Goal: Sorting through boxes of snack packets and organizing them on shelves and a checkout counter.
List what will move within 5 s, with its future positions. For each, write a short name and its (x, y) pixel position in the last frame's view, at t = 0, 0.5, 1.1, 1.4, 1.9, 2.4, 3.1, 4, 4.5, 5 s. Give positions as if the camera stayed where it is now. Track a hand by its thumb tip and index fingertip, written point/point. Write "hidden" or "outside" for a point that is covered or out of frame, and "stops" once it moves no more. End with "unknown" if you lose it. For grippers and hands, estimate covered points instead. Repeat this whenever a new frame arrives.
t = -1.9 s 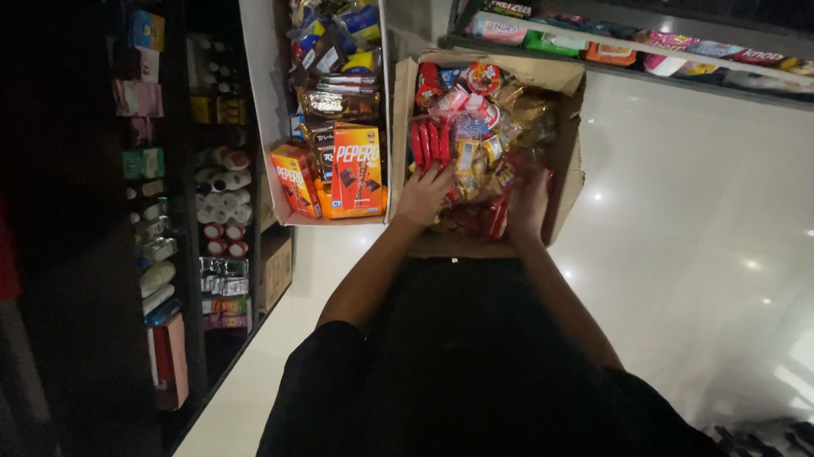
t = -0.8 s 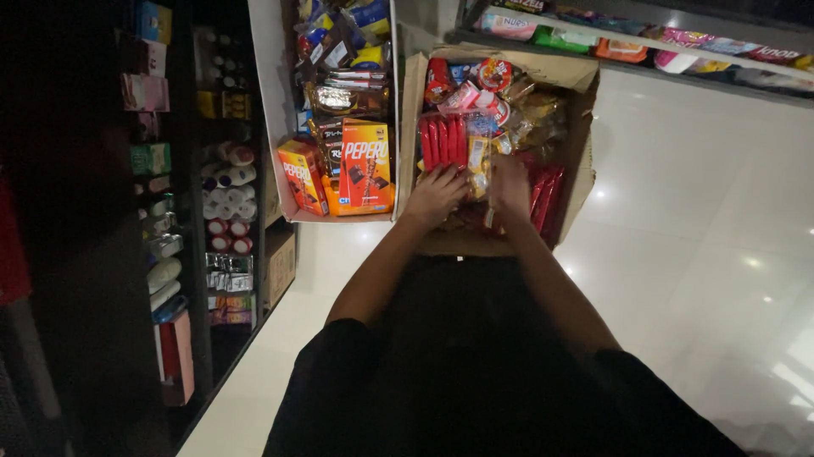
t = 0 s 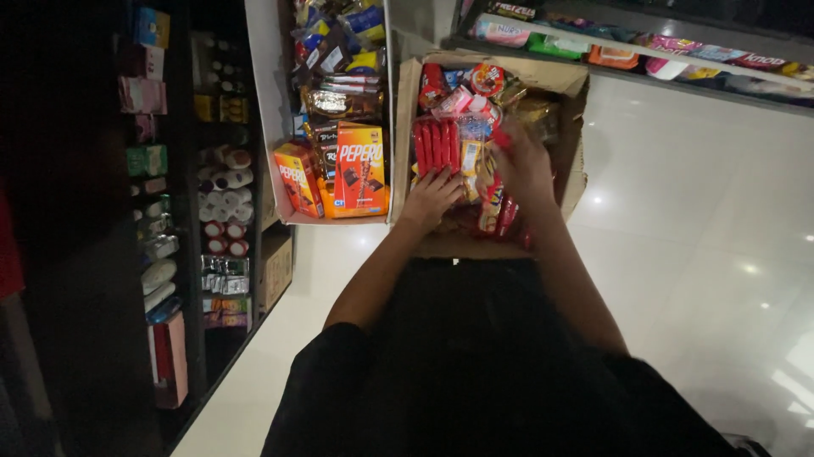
red Fita cracker pack: (505, 150) (466, 156) (462, 144) (462, 144) hidden hidden hidden hidden hidden hidden
red Fita cracker pack: hidden hidden (516, 199) (523, 202) (490, 156) (475, 156) (470, 144) hidden hidden hidden
red Fita cracker pack: hidden hidden hidden hidden hidden hidden (515, 177) (504, 133) (488, 148) (485, 156)
left hand: (448, 204)/(462, 187) (454, 208)/(466, 193) (459, 211)/(483, 179) (459, 215)/(476, 178) (460, 192)/(474, 170) (465, 209)/(479, 189) (470, 181)/(484, 155) (467, 188)/(484, 166) (459, 192)/(476, 172) (463, 188)/(475, 170)
right hand: (495, 149)/(503, 134) (472, 169)/(473, 161) (510, 200)/(515, 187) (535, 188)/(548, 176) (483, 154)/(491, 136) (486, 158)/(480, 137) (501, 187)/(517, 182) (490, 156)/(508, 139) (481, 177)/(495, 159) (479, 174)/(491, 154)

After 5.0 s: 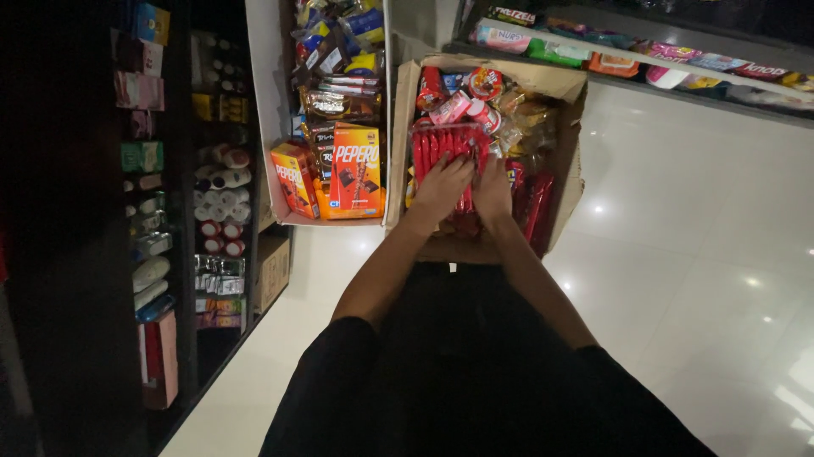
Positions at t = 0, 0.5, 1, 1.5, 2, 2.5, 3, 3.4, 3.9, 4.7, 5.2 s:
clear tray of red Fita cracker packs: (448, 155) (448, 155) (448, 155) (448, 155) (448, 155) (448, 192) (428, 187) (428, 183) (435, 189) (438, 193) (439, 186)
red Fita cracker pack: (482, 155) (476, 170) (476, 170) (476, 170) (476, 170) hidden hidden hidden hidden hidden hidden
red Fita cracker pack: hidden hidden hidden (499, 204) (497, 195) (478, 179) (427, 183) (421, 184) (427, 187) stops
red Fita cracker pack: hidden hidden hidden hidden hidden hidden (501, 204) (501, 204) (514, 203) (457, 186) (451, 183)
left hand: (460, 186)/(472, 168) (454, 191)/(471, 167) (454, 190)/(468, 165) (457, 199)/(480, 177) (441, 236)/(448, 210) (433, 228)/(412, 209) (421, 217)/(396, 204) (428, 218)/(406, 203) (432, 222)/(407, 200) (433, 225)/(409, 208) (433, 218)/(412, 204)
right hand: (476, 173)/(488, 153) (479, 169)/(489, 156) (482, 177)/(487, 171) (504, 191)/(505, 185) (491, 203)/(490, 196) (486, 196)/(483, 185) (431, 195)/(424, 183) (419, 181)/(412, 162) (500, 228)/(504, 215) (472, 185)/(482, 170) (455, 194)/(488, 180)

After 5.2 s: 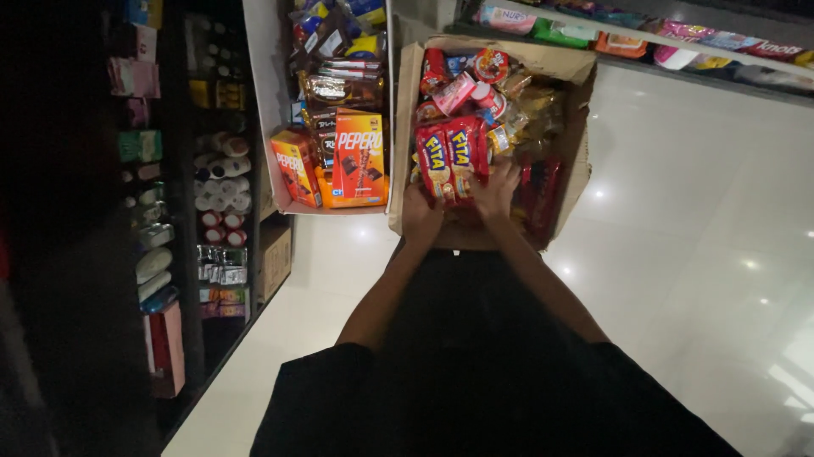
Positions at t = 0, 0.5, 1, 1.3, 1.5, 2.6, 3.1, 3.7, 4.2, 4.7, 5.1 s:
clear tray of red Fita cracker packs: (453, 160) (450, 161) (449, 162) (450, 162) (449, 160) (450, 165) (452, 166) (452, 165) (453, 172) (476, 191) (620, 236)
red Fita cracker pack: hidden (527, 185) (540, 164) (515, 149) (495, 147) (465, 164) (465, 164) hidden hidden hidden hidden
red Fita cracker pack: hidden hidden hidden hidden hidden hidden (521, 173) (460, 164) (466, 170) hidden hidden
left hand: (443, 196)/(421, 182) (464, 194)/(416, 180) (461, 194)/(415, 182) (459, 195)/(413, 180) (456, 194)/(411, 181) (458, 195)/(413, 187) (455, 199)/(420, 188) (439, 199)/(420, 186) (440, 189)/(414, 180) (470, 219)/(449, 202) (615, 260)/(591, 232)
right hand: (466, 172)/(500, 156) (478, 173)/(491, 166) (522, 177)/(527, 172) (515, 156)/(530, 153) (499, 150)/(519, 132) (504, 170)/(513, 153) (524, 177)/(522, 170) (463, 168)/(488, 141) (460, 181)/(486, 159) (494, 208)/(521, 202) (670, 274)/(675, 277)

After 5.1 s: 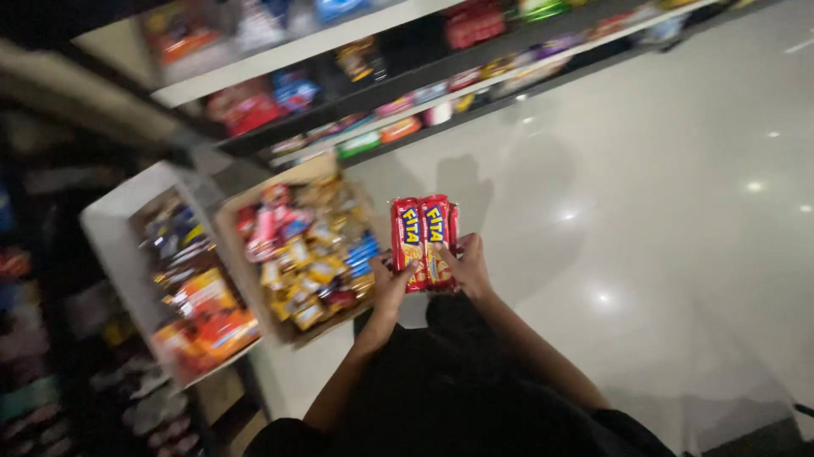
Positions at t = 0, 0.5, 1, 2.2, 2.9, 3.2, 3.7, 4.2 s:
clear tray of red Fita cracker packs: (425, 242) (530, 221) (502, 168) (429, 67) (423, 57) (419, 48) stops
left hand: (414, 261)/(390, 253) (533, 236)/(505, 227) (492, 186)/(481, 182) (412, 66)/(392, 60) (418, 64)/(413, 27) (409, 56)/(406, 24) (415, 73)/(407, 35) (441, 103)/(431, 65)
right hand: (438, 246)/(459, 245) (566, 245)/(581, 227) (539, 181)/(552, 160) (456, 100)/(450, 47) (447, 56)/(435, 19) (437, 48)/(431, 15) (437, 64)/(429, 28) (466, 98)/(463, 62)

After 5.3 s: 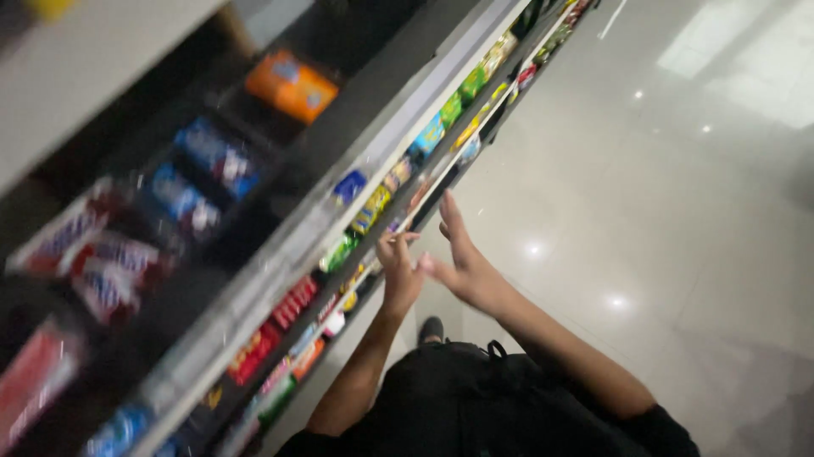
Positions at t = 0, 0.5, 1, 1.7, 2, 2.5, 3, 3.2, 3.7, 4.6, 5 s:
left hand: (425, 256)/(416, 236) (499, 191)/(497, 169) (604, 141)/(600, 121) (611, 51)/(610, 33) (645, 18)/(646, 2) (742, 9)/outside (720, 6)/outside (687, 14)/(684, 8) outside outside outside

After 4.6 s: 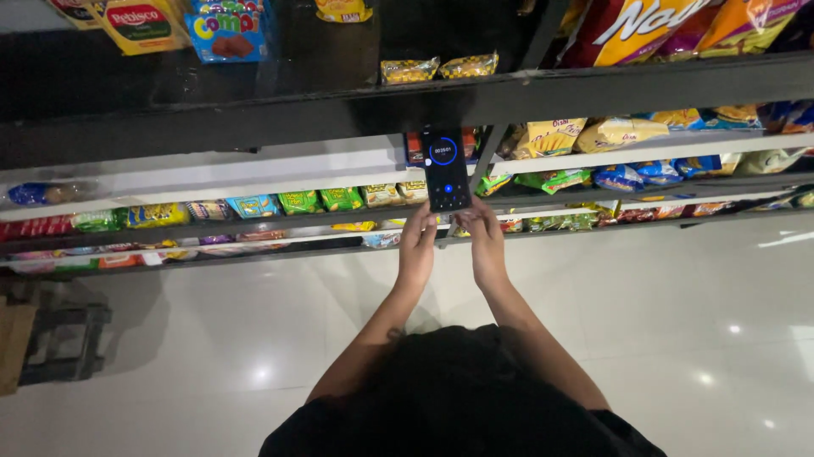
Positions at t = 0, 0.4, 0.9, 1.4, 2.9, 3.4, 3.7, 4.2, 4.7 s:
black smartphone: (445, 168) (444, 171) (444, 159) (442, 137) hidden hidden hidden hidden hidden
left hand: (434, 219)/(432, 202) (435, 225)/(429, 207) (433, 211)/(426, 193) (446, 184)/(418, 155) outside outside outside outside outside
right hand: (474, 217)/(470, 196) (469, 221)/(465, 202) (471, 210)/(470, 190) (466, 178)/(470, 148) (30, 389)/(27, 395) outside outside outside outside

